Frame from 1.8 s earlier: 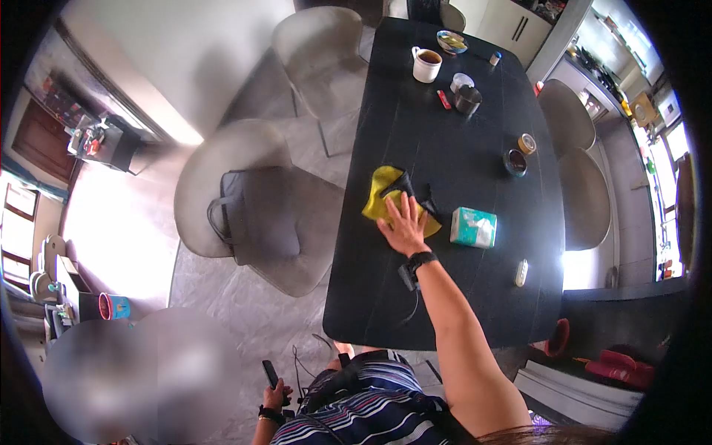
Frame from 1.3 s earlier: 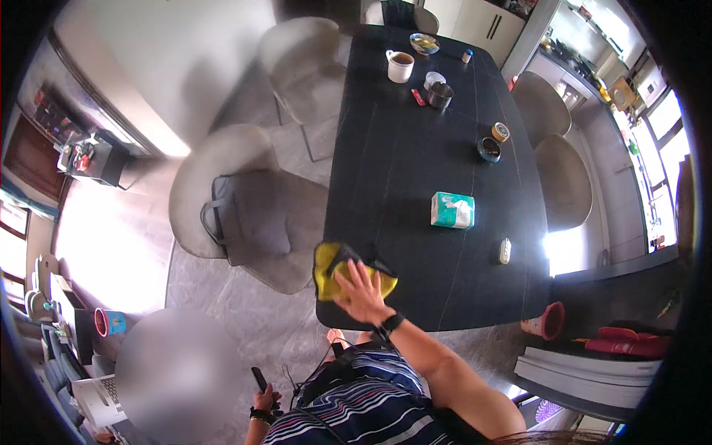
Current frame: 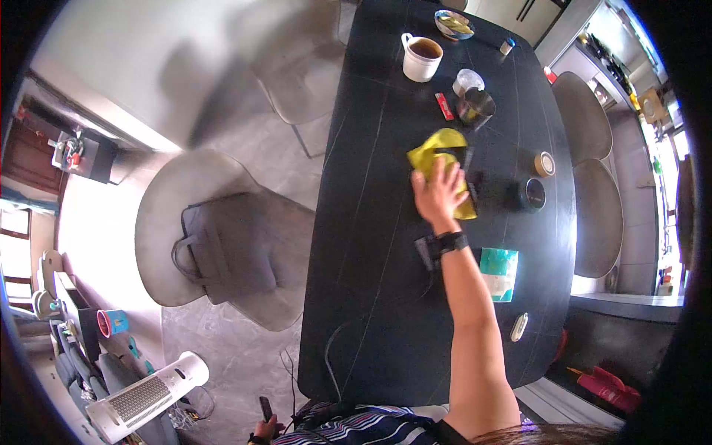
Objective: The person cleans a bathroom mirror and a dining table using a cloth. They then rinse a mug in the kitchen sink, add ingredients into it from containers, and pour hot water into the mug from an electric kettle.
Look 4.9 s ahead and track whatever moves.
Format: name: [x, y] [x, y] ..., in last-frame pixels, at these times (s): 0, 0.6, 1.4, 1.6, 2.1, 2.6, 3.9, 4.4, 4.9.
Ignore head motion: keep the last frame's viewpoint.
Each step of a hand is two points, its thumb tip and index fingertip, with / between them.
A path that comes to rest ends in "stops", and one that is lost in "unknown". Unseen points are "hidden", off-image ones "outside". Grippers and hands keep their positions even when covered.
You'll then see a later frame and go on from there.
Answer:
yellow and grey cloth: [445, 167] [365, 82] [340, 177] [329, 272] [340, 409] [508, 395] [556, 363] [581, 299] [575, 293]
black remote control: [266, 409] [262, 421] [262, 411] [260, 411] [248, 403] [362, 363] [420, 320] stops
small white oblong device: [520, 327] [520, 327] [520, 327] [520, 327] [520, 327] [520, 327] [514, 317] [490, 315] [490, 315]
left hand: [274, 412]/[277, 418] [282, 432]/[277, 424] [270, 412]/[276, 417] [268, 411]/[274, 415] [261, 403]/[261, 405] [369, 364]/[352, 359] [512, 347]/[520, 329] [477, 346]/[477, 333] [408, 92]/[299, 58]
right hand: [418, 169]/[445, 153] [341, 88]/[362, 74] [313, 203]/[316, 167] [305, 289]/[305, 250] [327, 408]/[319, 389] [470, 393]/[479, 376] [517, 361]/[535, 342] [546, 293]/[563, 275] unknown

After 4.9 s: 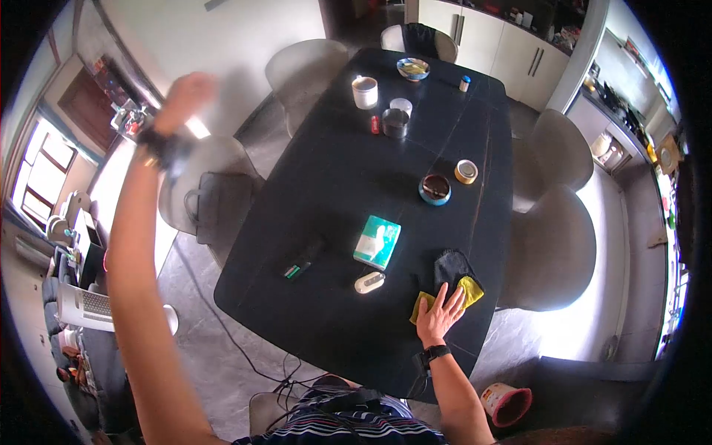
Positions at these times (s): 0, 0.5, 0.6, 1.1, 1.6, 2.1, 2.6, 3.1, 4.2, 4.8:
yellow and grey cloth: [464, 286] [449, 283] [449, 283] [450, 284] [450, 283] [414, 350] stops
white mug: [365, 92] [365, 92] [365, 92] [364, 96] [349, 119] [402, 321] outside outside hidden hidden
left hand: [217, 83]/[216, 81] [373, 111]/[362, 89] [379, 109]/[368, 85] [365, 101]/[364, 101] [341, 131]/[339, 132] [372, 341]/[380, 337] outside [480, 436]/[499, 431] [473, 370]/[482, 351] [527, 347]/[531, 328]

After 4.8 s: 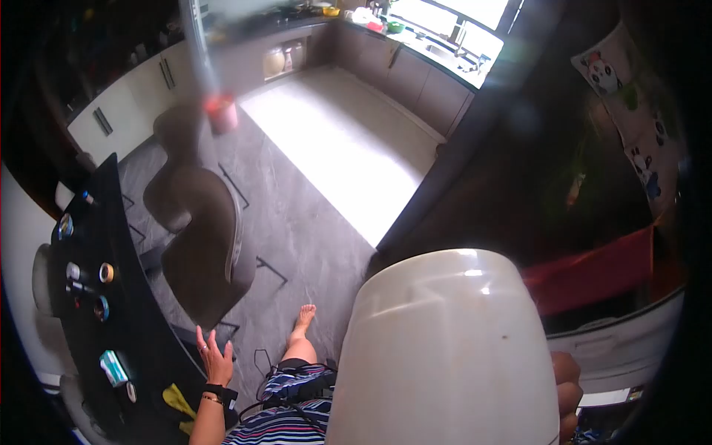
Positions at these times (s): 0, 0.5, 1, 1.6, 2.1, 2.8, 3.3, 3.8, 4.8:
white mug: [443, 350] [365, 113] [362, 39] [372, 54] [430, 57] [442, 41] [454, 51] [449, 51] [457, 58]
left hand: [226, 336]/[210, 323] [203, 239]/[191, 226] [233, 173]/[221, 164] [228, 170]/[220, 178] [328, 79]/[322, 79] [343, 84]/[339, 89] [369, 50]/[367, 52] [361, 70]/[358, 73] [379, 76]/[375, 79]
right hand: outside/[522, 432] [454, 104]/[464, 110] [393, 24]/[396, 42] [387, 56]/[390, 61] [434, 58]/[433, 62] [448, 42]/[446, 45] [456, 57]/[455, 54] [457, 50]/[455, 53] [462, 52]/[463, 56]

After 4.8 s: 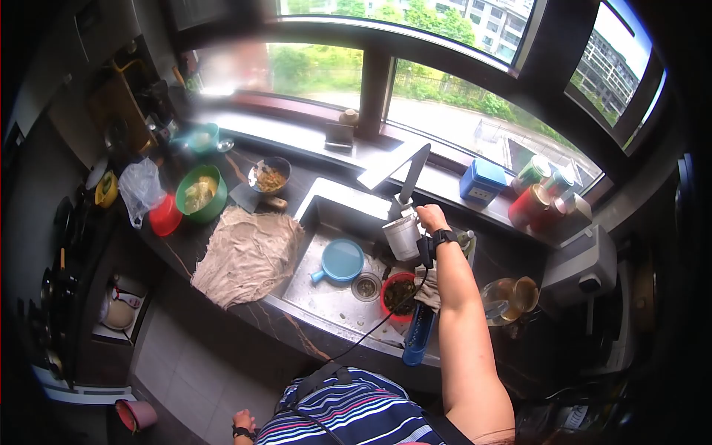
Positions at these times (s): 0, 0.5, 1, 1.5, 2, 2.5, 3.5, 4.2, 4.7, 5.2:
white mug: [403, 237] [400, 249] [358, 249] [344, 256] [354, 244] [369, 239] [433, 236] [412, 252] [404, 267] [461, 350]
left hand: [247, 407]/[247, 407] [250, 410]/[249, 410] [245, 401]/[245, 401] [249, 403]/[249, 404] [249, 404]/[249, 405] [249, 401]/[248, 401] [249, 395]/[249, 396] [244, 384]/[242, 385] [226, 389]/[224, 389] [227, 388]/[226, 388]
right hand: [417, 208]/[419, 211] [410, 225]/[420, 220] [367, 254]/[369, 268] [361, 260]/[361, 274] [366, 255]/[363, 269] [376, 253]/[373, 267] [437, 247]/[425, 257] [438, 260]/[428, 273] [417, 292]/[413, 305] [466, 370]/[451, 377]

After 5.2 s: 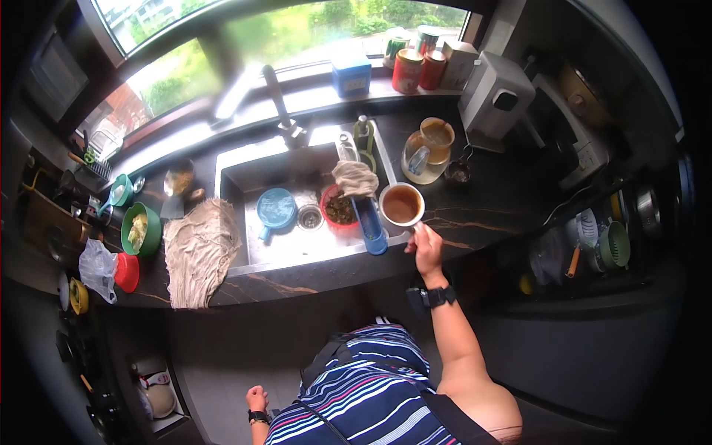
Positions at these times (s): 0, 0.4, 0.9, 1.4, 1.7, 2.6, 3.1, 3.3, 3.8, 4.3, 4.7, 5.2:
white mug: [402, 206] [439, 204] [441, 191] stops
red tea tin with gold lid: [407, 71] [407, 71] [407, 71] [407, 71] [407, 71] [411, 69] [406, 48] [399, 52] [389, 234] [386, 242] [382, 238] [379, 238]
left hand: [260, 382]/[260, 383] [278, 361]/[278, 363] [282, 323]/[280, 324] [243, 162]/[237, 159] [367, 51]/[356, 48] [428, 66]/[401, 46] [421, 49]/[389, 16] [420, 62]/[394, 5] [411, 251]/[385, 188] [403, 260]/[379, 198] [402, 257]/[387, 210] [397, 248]/[384, 210]
right hand: [419, 220]/[412, 236] [456, 214]/[452, 231] [457, 201]/[455, 213] [601, 170]/[598, 167] [617, 169]/[618, 162] [535, 171]/[531, 168] [528, 170]/[524, 166] [509, 173]/[505, 168] [410, 232]/[392, 199] [388, 248]/[386, 214] [380, 234]/[383, 208] [378, 225]/[377, 208]

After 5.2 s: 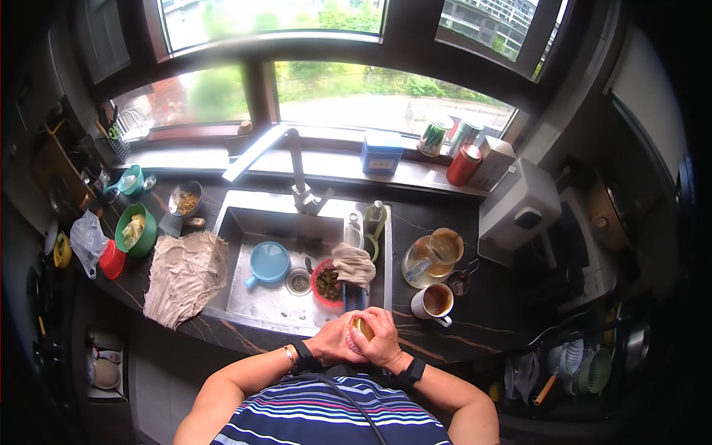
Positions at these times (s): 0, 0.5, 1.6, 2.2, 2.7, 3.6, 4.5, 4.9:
red tea tin with gold lid: [354, 335] [360, 352] [360, 327] [357, 321] [349, 340] [351, 346] [355, 352] [353, 343]
left hand: [366, 355]/[366, 313] [365, 367]/[376, 323] [373, 343]/[364, 301] [365, 341]/[367, 300] [356, 358]/[365, 312] [353, 357]/[365, 315] [338, 353]/[368, 323] [334, 342]/[364, 312]
right hand: [354, 328]/[359, 312] [368, 334]/[374, 327] [365, 309]/[370, 302] [360, 311]/[365, 302] [362, 329]/[371, 317] [362, 346]/[364, 317] [356, 332]/[361, 320] [371, 341]/[378, 327]

